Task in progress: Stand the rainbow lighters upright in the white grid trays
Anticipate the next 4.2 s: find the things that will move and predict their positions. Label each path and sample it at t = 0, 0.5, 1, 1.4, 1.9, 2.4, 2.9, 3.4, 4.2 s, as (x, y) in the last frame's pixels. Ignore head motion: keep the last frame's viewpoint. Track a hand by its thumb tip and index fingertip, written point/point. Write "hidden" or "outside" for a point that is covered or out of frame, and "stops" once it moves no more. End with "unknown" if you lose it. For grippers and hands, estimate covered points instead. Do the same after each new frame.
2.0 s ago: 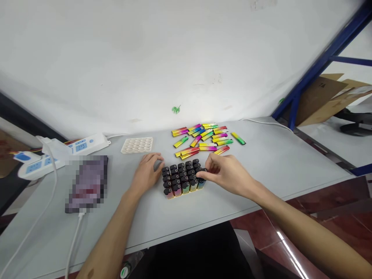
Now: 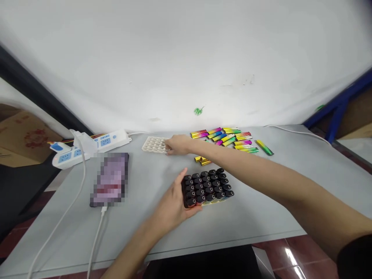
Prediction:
white grid tray full of lighters: (207, 188) (165, 173) (160, 138) (165, 140) (163, 138) stops
white grid tray: (157, 145) (230, 156) (215, 177) (213, 176) (213, 176) (218, 175) (217, 177) (214, 177) (224, 181)
red and gold lighter: (213, 155) (213, 155) (213, 155) (213, 155) (213, 155) (245, 148) (244, 149) (246, 149) (242, 155)
left hand: (197, 207)/(183, 169) (165, 186)/(145, 154) (162, 152)/(139, 131) (177, 155)/(163, 143) (161, 151)/(160, 148) (218, 180)/(219, 175) (218, 185)/(219, 172) (207, 192)/(205, 171) (211, 199)/(208, 171)
right hand: (169, 153)/(169, 149) (244, 172)/(244, 169) (236, 189)/(229, 181) (231, 163)/(223, 158) (220, 157)/(219, 153) (243, 139)/(235, 135) (246, 136)/(235, 149) (248, 137)/(241, 148) (239, 143)/(241, 159)

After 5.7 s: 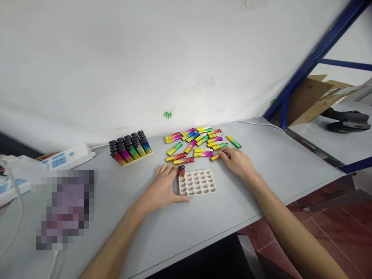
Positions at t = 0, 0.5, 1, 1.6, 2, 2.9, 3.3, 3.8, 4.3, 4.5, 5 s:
white grid tray: (197, 183) (197, 183) (197, 183) (197, 183) (197, 183) (195, 191) stops
red and gold lighter: (216, 157) (224, 156) (203, 151) (217, 155) (217, 156) (186, 177) (182, 178) stops
red and gold lighter: (184, 161) (184, 161) (184, 161) (184, 161) (184, 161) (184, 161) (183, 162) (209, 160) (213, 159) (214, 158) (208, 160)
left hand: (191, 202)/(179, 182) (190, 206)/(178, 182) (191, 204)/(180, 181) (190, 203)/(179, 181) (190, 203)/(178, 182) (189, 182)/(182, 184) (187, 181)/(178, 184) (185, 182)/(178, 183) (188, 185)/(176, 183) stops
right hand: (221, 151)/(221, 154) (219, 158)/(214, 151) (203, 145)/(198, 148) (215, 143)/(216, 159) (215, 143)/(215, 159) (186, 182)/(187, 176) (191, 164)/(190, 159) (207, 148)/(207, 154) (211, 147)/(213, 163) (211, 145)/(213, 163) (209, 147)/(203, 160)

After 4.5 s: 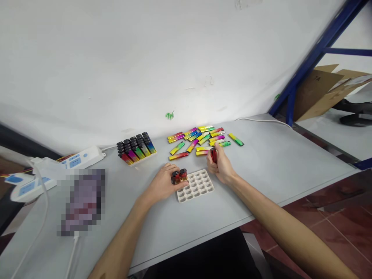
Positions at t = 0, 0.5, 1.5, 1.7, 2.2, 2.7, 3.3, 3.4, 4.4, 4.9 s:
red and gold lighter: (214, 156) (209, 158) (189, 173) stops
red and gold lighter: (178, 157) (178, 157) (178, 157) (178, 157) (180, 156) (208, 151) (210, 150) (210, 150) (197, 165) (194, 169)
right hand: (212, 143)/(213, 161) (209, 146)/(203, 158) (189, 178)/(191, 173) (197, 159)/(191, 164) (186, 159)/(186, 154) (205, 139)/(206, 143) (210, 138)/(209, 153) (210, 137)/(209, 153) (192, 166)/(197, 160) (191, 179)/(196, 169)

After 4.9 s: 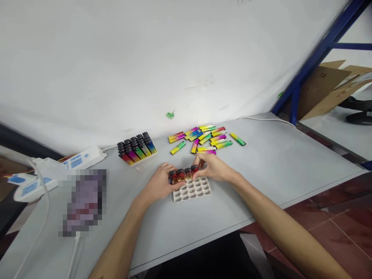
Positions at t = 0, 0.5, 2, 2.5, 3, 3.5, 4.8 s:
red and gold lighter: (219, 129) (219, 129) (209, 147) (213, 149) (215, 149) (207, 149) (202, 165)
left hand: (187, 182)/(174, 182) (186, 182)/(176, 181) (186, 182)/(179, 178) (185, 181)/(178, 178) (185, 182)/(178, 179) (186, 182)/(178, 178) (183, 180)/(176, 174)
right hand: (192, 180)/(197, 169) (217, 127)/(224, 129) (208, 138)/(205, 146) (212, 137)/(213, 157) (214, 137)/(215, 155) (208, 140)/(204, 151) (201, 168)/(202, 161)

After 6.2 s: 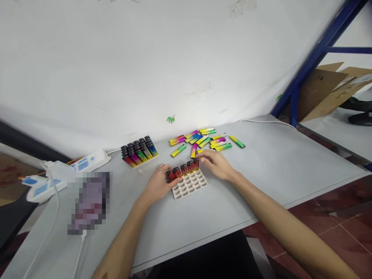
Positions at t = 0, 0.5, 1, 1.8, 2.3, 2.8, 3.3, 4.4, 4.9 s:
magenta and gold lighter: hidden (207, 155) (210, 156) (216, 157) (215, 157) (209, 158) (188, 181) (174, 184) (174, 184)
left hand: (182, 177)/(174, 179) (176, 192)/(169, 181) (179, 201)/(169, 182) (181, 199)/(172, 183) (183, 202)/(171, 185) (183, 202)/(170, 186) (185, 205)/(173, 191) (186, 206)/(172, 194) (185, 205)/(170, 197)
right hand: (199, 159)/(199, 162) (211, 160)/(213, 155) (210, 155)/(214, 154) (212, 145)/(217, 161) (210, 148)/(217, 163) (208, 150)/(206, 163) (189, 182)/(189, 176) (217, 136)/(224, 141) (214, 135)/(222, 134)

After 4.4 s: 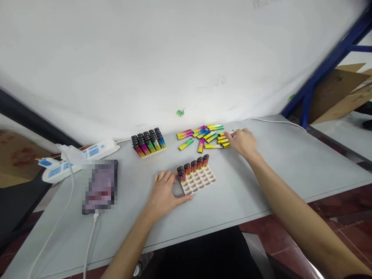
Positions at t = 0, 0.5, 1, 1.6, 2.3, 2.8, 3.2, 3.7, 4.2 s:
magenta and gold lighter: (227, 136) (225, 132) (226, 144) (221, 148) (224, 149) (220, 150) (214, 155) (189, 171) (189, 172)
right hand: (225, 132)/(232, 137) (223, 131)/(231, 130) (226, 134)/(217, 135) (220, 138)/(221, 152) (223, 139)/(226, 154) (221, 139)/(215, 151) (213, 154)/(214, 150) (192, 173)/(189, 168) (198, 159)/(200, 159)

